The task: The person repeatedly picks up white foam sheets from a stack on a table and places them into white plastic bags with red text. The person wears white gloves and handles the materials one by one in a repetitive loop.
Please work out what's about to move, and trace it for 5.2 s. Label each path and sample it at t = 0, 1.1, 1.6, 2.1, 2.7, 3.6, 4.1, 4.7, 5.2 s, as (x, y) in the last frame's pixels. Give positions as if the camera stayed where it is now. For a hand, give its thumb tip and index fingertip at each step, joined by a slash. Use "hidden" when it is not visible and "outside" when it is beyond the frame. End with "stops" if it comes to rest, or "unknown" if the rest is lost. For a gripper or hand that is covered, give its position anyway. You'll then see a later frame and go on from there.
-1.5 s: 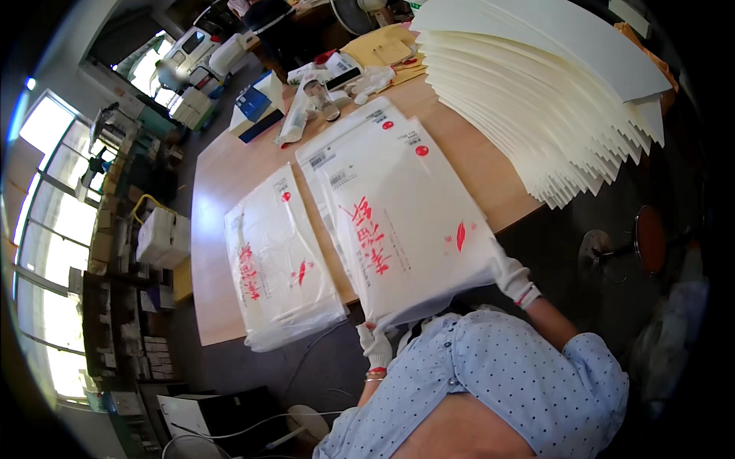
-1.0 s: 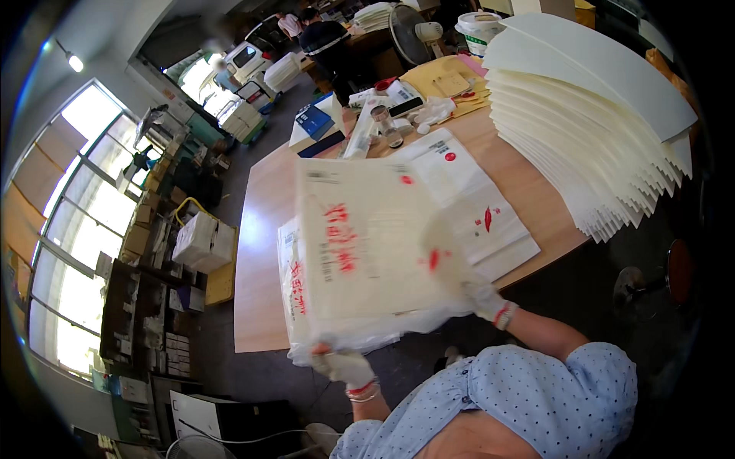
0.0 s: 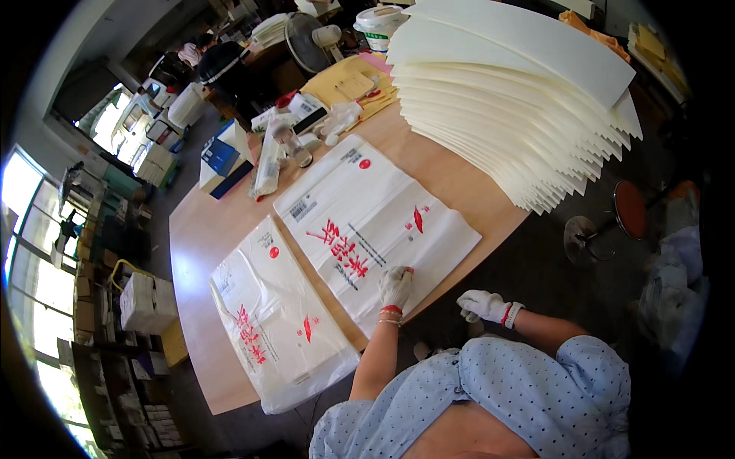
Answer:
white plastic bag with red text: (373, 229) (380, 217) (404, 213) (347, 207) (377, 238) (360, 202) (379, 220) (431, 263) (405, 281)
white foam sheet: (523, 40) (523, 40) (519, 28) (544, 164) (549, 161) (407, 240) (421, 278) (413, 272) (399, 262)
left hand: (408, 272)/(406, 273) (336, 214)/(322, 194) (483, 181)/(485, 153) (513, 190)/(514, 136) (398, 233)/(382, 207) (408, 255)/(408, 239) (355, 308)/(349, 308) (401, 371)/(398, 372) (383, 366)/(385, 370)
right hand: (458, 303)/(457, 305) (465, 255)/(460, 247) (599, 54)/(594, 43) (656, 179)/(651, 169) (537, 270)/(544, 259) (446, 194)/(449, 185) (468, 228)/(468, 223) (508, 280)/(517, 285) (487, 281)/(483, 277)

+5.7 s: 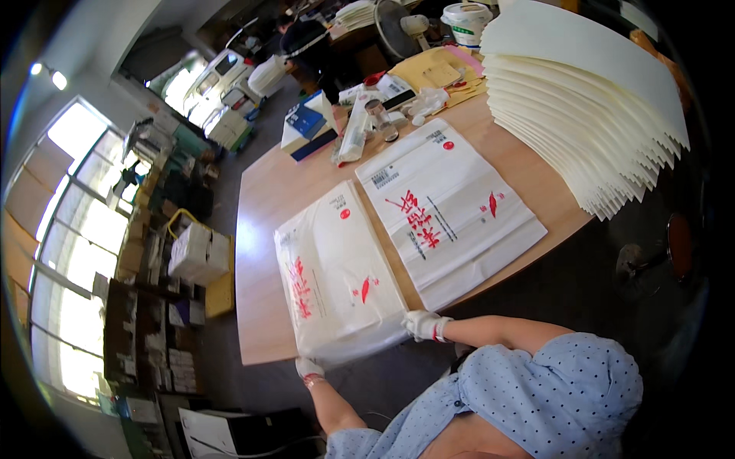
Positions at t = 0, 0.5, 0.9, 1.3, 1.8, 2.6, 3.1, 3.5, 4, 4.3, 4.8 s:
white plastic bag with red text: (450, 212) (448, 212) (454, 202) (453, 198) (451, 190) (487, 195) (494, 166) (452, 172) (445, 196) (432, 183) (463, 174)
white foam sheet: (591, 55) (591, 55) (591, 55) (591, 55) (591, 55) (594, 58) (603, 99) (565, 150) (581, 158) (498, 222) (502, 213)
left hand: (292, 351)/(293, 350) (487, 256)/(481, 252) (471, 241)/(471, 249) (459, 234)/(461, 241) (450, 185)/(448, 177) (506, 184)/(507, 155) (609, 111)/(611, 112) (531, 223)/(530, 206) (423, 179)/(408, 166) (440, 166)/(441, 159) (520, 207)/(516, 180)
right hand: (403, 329)/(401, 326) (520, 294)/(519, 295) (495, 269)/(492, 274) (475, 238)/(469, 242) (452, 240)/(447, 219) (682, 142)/(678, 104) (682, 186)/(681, 170) (648, 207)/(636, 199) (596, 259)/(598, 249) (563, 268)/(563, 269) (522, 214)/(521, 202)

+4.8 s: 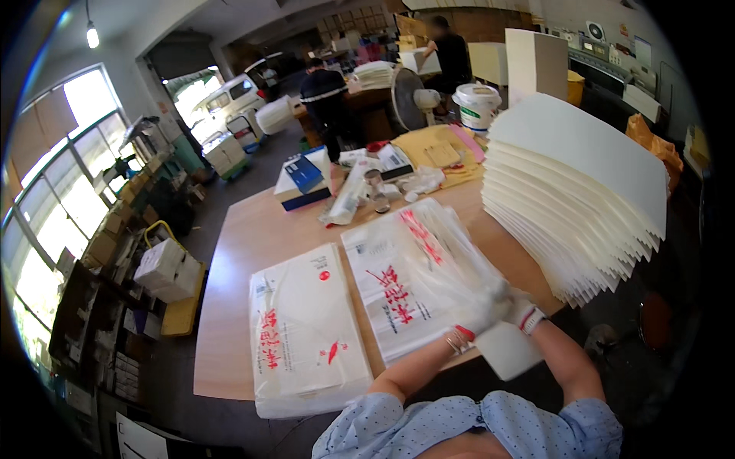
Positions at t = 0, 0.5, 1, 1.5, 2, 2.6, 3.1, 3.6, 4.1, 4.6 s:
white plastic bag with red text: (442, 258) (431, 237) (452, 256) (458, 284) (519, 307) (473, 319) (309, 334) (340, 320) stops
white plastic bag with red text: (390, 293) (390, 293) (390, 293) (390, 293) (390, 293) (390, 293) (390, 293) (424, 290) (432, 279) (434, 274)
white foam sheet: (473, 296) (441, 315) (454, 335) (453, 330) (461, 334) (427, 312) (302, 328) hidden hidden hidden
left hand: (493, 295)/(493, 270) (390, 290)/(388, 282) (385, 310)/(386, 307) (400, 349)/(400, 354) (429, 426)/(426, 424) (383, 397)/(390, 398) (250, 401)/(245, 398) (451, 339)/(446, 336) (438, 330)/(439, 333) (398, 277)/(401, 282)
right hand: (493, 301)/(494, 289) (490, 267)/(492, 265) (505, 287)/(505, 273) (523, 293)/(513, 293) (546, 362)/(541, 361) (498, 349)/(491, 345) (360, 391)/(363, 393) (480, 378)/(479, 379) (462, 362)/(459, 363) (464, 320)/(464, 311)

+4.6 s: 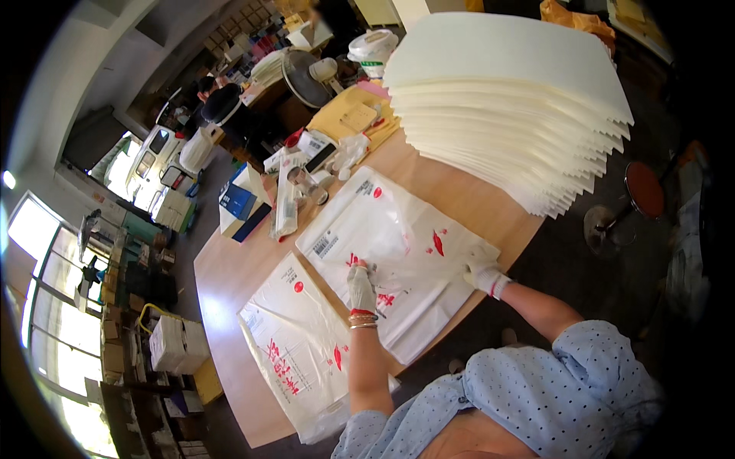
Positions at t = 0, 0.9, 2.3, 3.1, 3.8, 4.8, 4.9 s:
white plastic bag with red text: (396, 247) (412, 256) (387, 253) (383, 240) (421, 282) (317, 349) (292, 359)
white foam sheet: (511, 55) (525, 53) (530, 180) (431, 275) (436, 296) (319, 328) (294, 344)
left hand: (365, 260)/(371, 263) (413, 248)/(400, 222) (343, 243)/(329, 233) (438, 292)/(434, 276) (413, 380)/(401, 378) (295, 436)/(290, 432) (283, 432)/(279, 431)
right hand: (449, 277)/(445, 267) (622, 126)/(616, 82) (562, 285)/(561, 269) (458, 216)/(457, 204) (518, 272)/(507, 244) (411, 338)/(406, 339) (380, 373)/(382, 376)

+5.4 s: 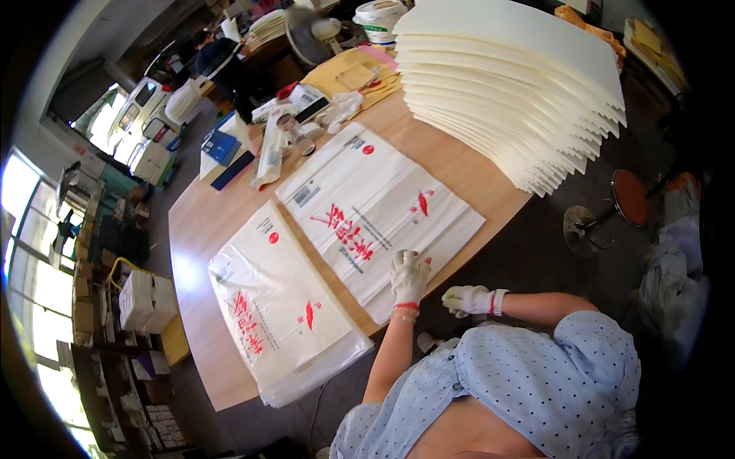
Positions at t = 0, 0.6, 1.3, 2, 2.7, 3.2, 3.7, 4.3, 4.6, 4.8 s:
white plastic bag with red text: (379, 218) (388, 192) (390, 202) (375, 198) (375, 198) (367, 211) (380, 183) (400, 205) (442, 254) (437, 242)
white foam sheet: (517, 34) (517, 34) (517, 34) (530, 33) (535, 140) (442, 192) (424, 230) (428, 262) (430, 264) (422, 251)
left hand: (417, 264)/(410, 261) (395, 235)/(394, 241) (364, 188)/(344, 170) (560, 112)/(566, 112) (538, 271)/(538, 219) (349, 168)/(354, 159) (441, 225)/(434, 202) (364, 294)/(359, 292) (412, 374)/(407, 373) (411, 348)/(409, 348)
right hand: (444, 303)/(444, 304) (411, 242)/(408, 241) (423, 242)/(419, 237) (620, 68)/(610, 51) (537, 232)/(538, 210) (525, 270)/(521, 270) (462, 192)/(469, 173) (481, 214)/(482, 211) (532, 278)/(541, 278) (515, 250)/(526, 254)

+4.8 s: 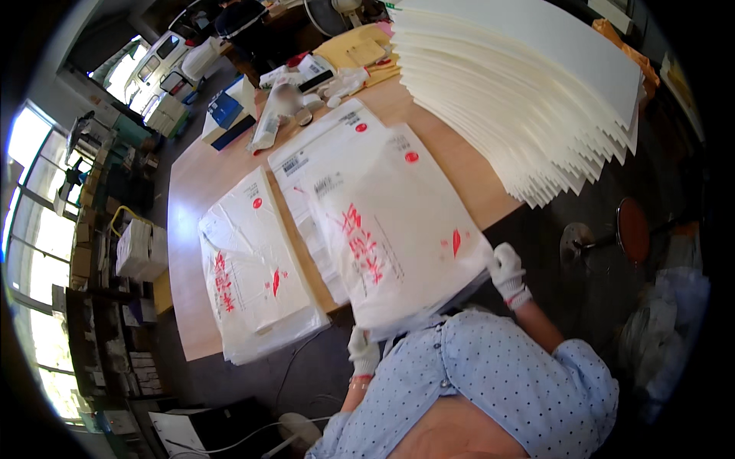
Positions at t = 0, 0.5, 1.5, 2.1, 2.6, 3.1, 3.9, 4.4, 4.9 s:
white plastic bag with red text: (400, 235) (338, 247) (222, 255) stops
white plastic bag with red text: (322, 149) (322, 149) (355, 196) (358, 185) (357, 185) (379, 191) (326, 217) (336, 203) (319, 198)
white foam sheet: (400, 239) (354, 229) hidden hidden hidden hidden hidden hidden hidden
white foam sheet: (540, 40) (540, 40) (540, 40) (540, 40) (540, 40) (540, 24) (535, 142) (488, 139) (456, 224)
left hand: (368, 334)/(366, 334) (303, 331)/(307, 336) (391, 242)/(385, 241) (329, 199)/(334, 200) (339, 158)/(326, 139) (415, 168)/(425, 144) (473, 277)/(485, 215) (308, 140)/(320, 135) (345, 193)/(314, 166)
right hand: (490, 257)/(501, 264) (439, 260)/(432, 252) (440, 288)/(438, 290) (415, 227)/(415, 218) (387, 232)/(383, 214) (624, 86)/(622, 63) (562, 236)/(555, 211) (507, 273)/(502, 262) (494, 308)/(495, 308)

